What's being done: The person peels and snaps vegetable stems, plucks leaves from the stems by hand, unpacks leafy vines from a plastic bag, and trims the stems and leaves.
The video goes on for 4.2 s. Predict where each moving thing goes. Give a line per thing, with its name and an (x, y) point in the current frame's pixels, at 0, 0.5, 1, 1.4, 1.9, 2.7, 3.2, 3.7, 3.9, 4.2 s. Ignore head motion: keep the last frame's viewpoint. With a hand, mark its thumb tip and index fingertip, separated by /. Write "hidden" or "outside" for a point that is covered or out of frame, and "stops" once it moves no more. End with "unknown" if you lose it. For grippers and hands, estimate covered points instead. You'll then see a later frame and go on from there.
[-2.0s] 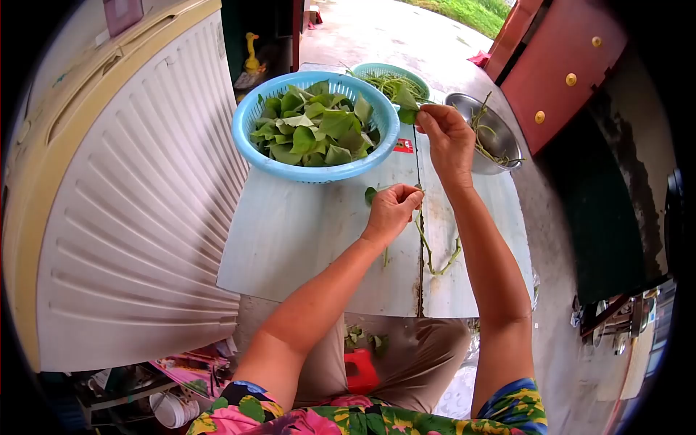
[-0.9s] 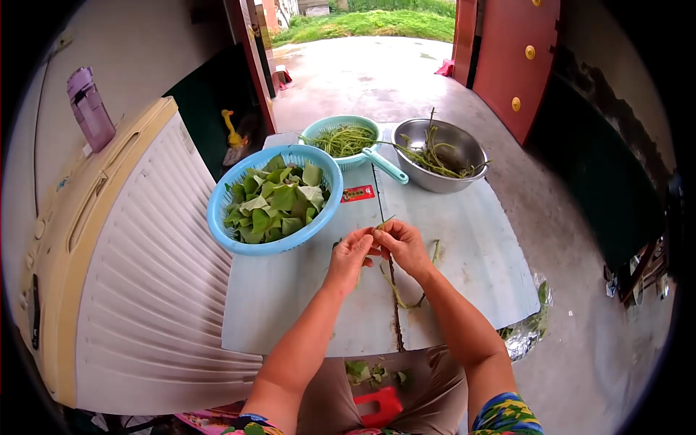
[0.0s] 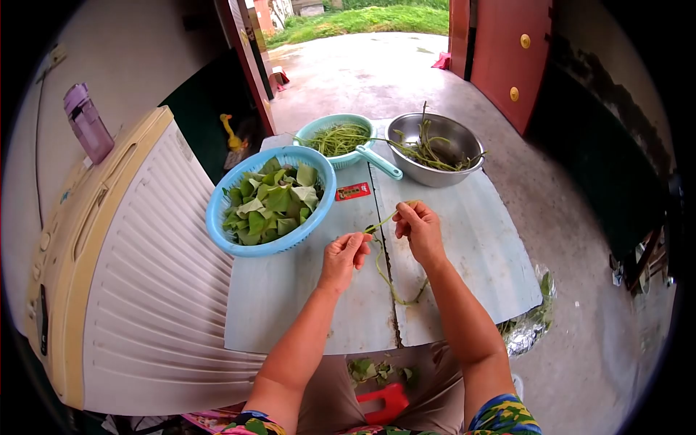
thin green leaf stalk: (384, 221) (387, 220) (380, 214) (384, 187) (341, 117) hidden hidden hidden hidden hidden
thin green leaf stalk: hidden hidden hidden hidden hidden hidden (365, 238) (370, 235) (373, 219) (387, 222)
medium green leaf: (333, 243) (333, 243) (333, 243) (333, 243) (333, 243) (333, 243) (339, 242) (345, 241) (351, 229) (367, 230)
left hand: (359, 233)/(369, 239) (355, 233)/(364, 240) (340, 227)/(350, 235) (348, 227)/(357, 235) (355, 230)/(364, 237) (357, 230)/(364, 236) (349, 227)/(357, 236) (385, 261)/(380, 260) (383, 256)/(379, 253) (388, 259)/(384, 255)
right hand: (405, 204)/(402, 211) (388, 216)/(387, 221) (405, 204)/(399, 207) (416, 184)/(409, 182) (365, 125)/(365, 124) (398, 167)/(391, 170) (411, 223)/(415, 229) (393, 244)/(386, 240) (399, 234)/(394, 229) (400, 234)/(394, 228)

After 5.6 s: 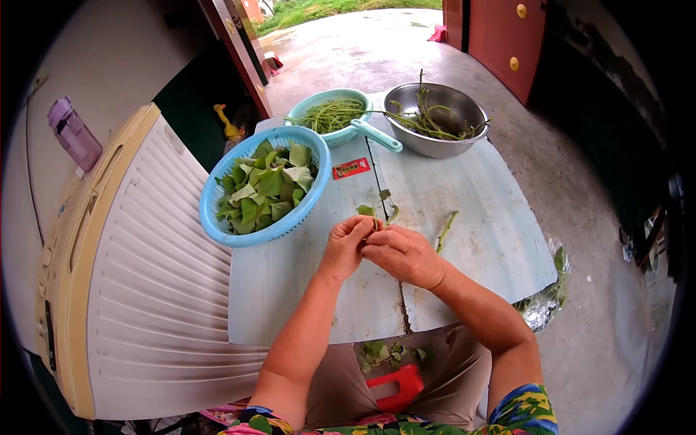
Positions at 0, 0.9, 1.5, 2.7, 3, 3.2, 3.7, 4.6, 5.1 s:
long curved vine stem: (444, 234) (404, 272) stops
thin green leaf stalk: (377, 221) (381, 222) (403, 189) (368, 217) (366, 224) (369, 222) (364, 215) (365, 217) (356, 212)
medium green leaf: (365, 211) (410, 205) (440, 202) hidden hidden hidden hidden (406, 226) (420, 215)
left hand: (366, 219)/(376, 223) (373, 223)/(374, 226) (371, 220)/(376, 220) (342, 207)/(350, 214) (359, 212)/(363, 212) (366, 215)/(372, 216) (350, 207)/(360, 210) (359, 213)/(367, 214) (348, 210)/(357, 210)
right hand: (380, 255)/(369, 252) (392, 225)/(392, 217) (425, 194)/(429, 191) (396, 220)/(396, 217) (395, 222)/(397, 219) (397, 218)/(398, 214) (396, 220)/(395, 217) (395, 227)/(396, 223) (418, 197)/(415, 201)

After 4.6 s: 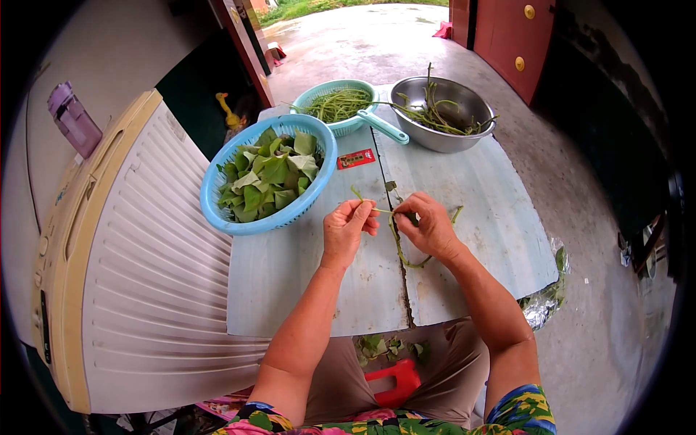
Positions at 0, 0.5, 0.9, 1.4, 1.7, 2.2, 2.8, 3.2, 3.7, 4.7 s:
medium green leaf: (412, 219) (426, 208) (434, 194) (427, 184) (390, 173) (289, 148) hidden hidden hidden hidden
left hand: (366, 203)/(373, 204) (354, 199)/(364, 201) (363, 202)/(370, 204) (363, 203)/(369, 207) (366, 202)/(370, 209) (359, 199)/(364, 211) (369, 203)/(374, 215) (379, 208)/(379, 216) (365, 202)/(366, 208) (342, 194)/(348, 203)
right hand: (401, 219)/(403, 215) (426, 190)/(422, 194) (437, 177)/(434, 177) (440, 176)/(438, 175) (401, 158)/(397, 155) (295, 132)/(295, 129) (377, 199)/(376, 200) (385, 200)/(388, 203) (393, 188)/(390, 193) (395, 194)/(398, 196)

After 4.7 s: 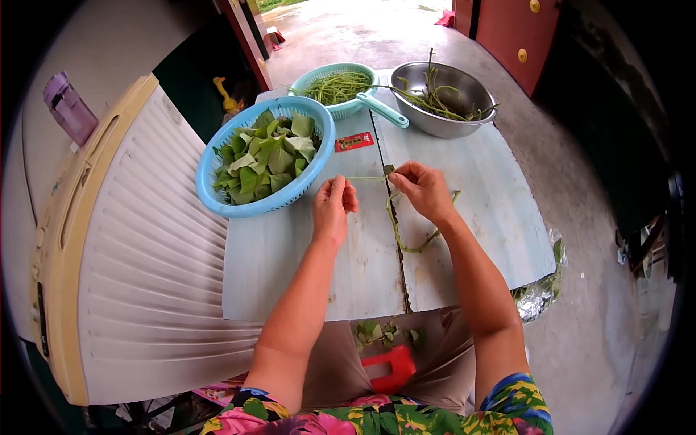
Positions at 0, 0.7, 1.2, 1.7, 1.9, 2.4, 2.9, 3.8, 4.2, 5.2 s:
long curved vine stem: (406, 249) (406, 249) (406, 249) (406, 249) (406, 249) (406, 248) (400, 241) (400, 241) (400, 243) (391, 240)
thin green leaf stalk: (368, 178) (396, 130) (333, 66) hidden hidden hidden hidden hidden hidden hidden
small dark green leaf: (388, 170) (388, 170) (388, 170) (388, 170) (388, 170) (389, 169) (392, 147) (413, 158) (428, 153) hidden
left hand: (340, 176)/(346, 186) (354, 179)/(360, 186) (355, 180)/(363, 188) (359, 180)/(364, 189) (361, 181)/(368, 193) (383, 193)/(381, 209) (382, 197)/(387, 201) (380, 196)/(385, 200) (382, 199)/(387, 203) (378, 192)/(383, 201)
right hand: (393, 177)/(396, 179) (408, 134)/(407, 143) (351, 62)/(350, 68) (397, 160)/(394, 159) (404, 182)/(397, 178) (402, 199)/(394, 194) (399, 181)/(393, 173) (413, 163)/(415, 162) (424, 157)/(426, 156) (311, 119)/(306, 117)

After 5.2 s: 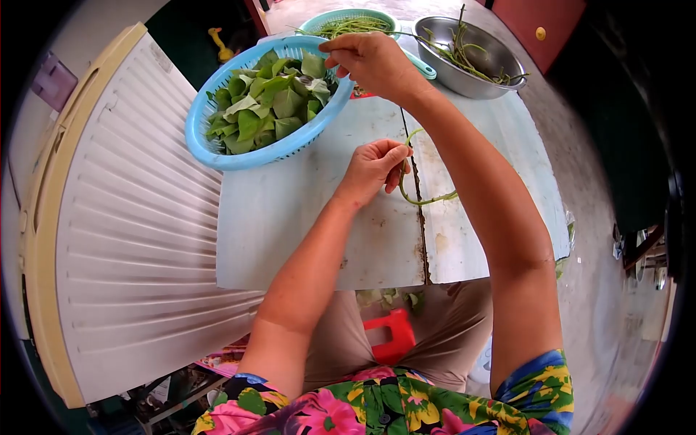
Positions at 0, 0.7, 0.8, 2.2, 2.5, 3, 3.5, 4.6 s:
long curved vine stem: (419, 202) (428, 197) (429, 195) (432, 197) (434, 194) (433, 192) (432, 189) (420, 192)
right hand: (333, 54)/(326, 52) (429, 134)/(425, 129) (428, 135)/(425, 130) (422, 122)/(416, 123) (432, 114)/(424, 117) (486, 97)/(477, 95) (427, 128)/(426, 126) (413, 139)/(418, 136)

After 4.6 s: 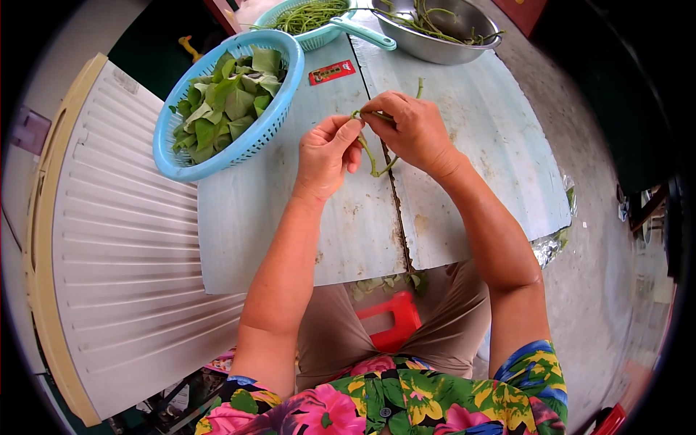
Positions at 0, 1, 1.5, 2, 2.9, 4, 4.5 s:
long curved vine stem: (380, 174) (377, 167) (381, 170) (390, 167) (387, 168) (387, 167) (393, 222)
left hand: (353, 120)/(360, 126) (339, 117)/(349, 124) (351, 120)/(360, 121) (363, 127)/(363, 125) (362, 129)/(363, 118) (352, 122)/(357, 119) (358, 167)/(368, 156)
right hand: (369, 117)/(374, 113) outside (381, 91)/(368, 98) (376, 107)/(375, 122) (370, 112)/(373, 125) (369, 115)/(374, 123) (374, 179)/(384, 193)

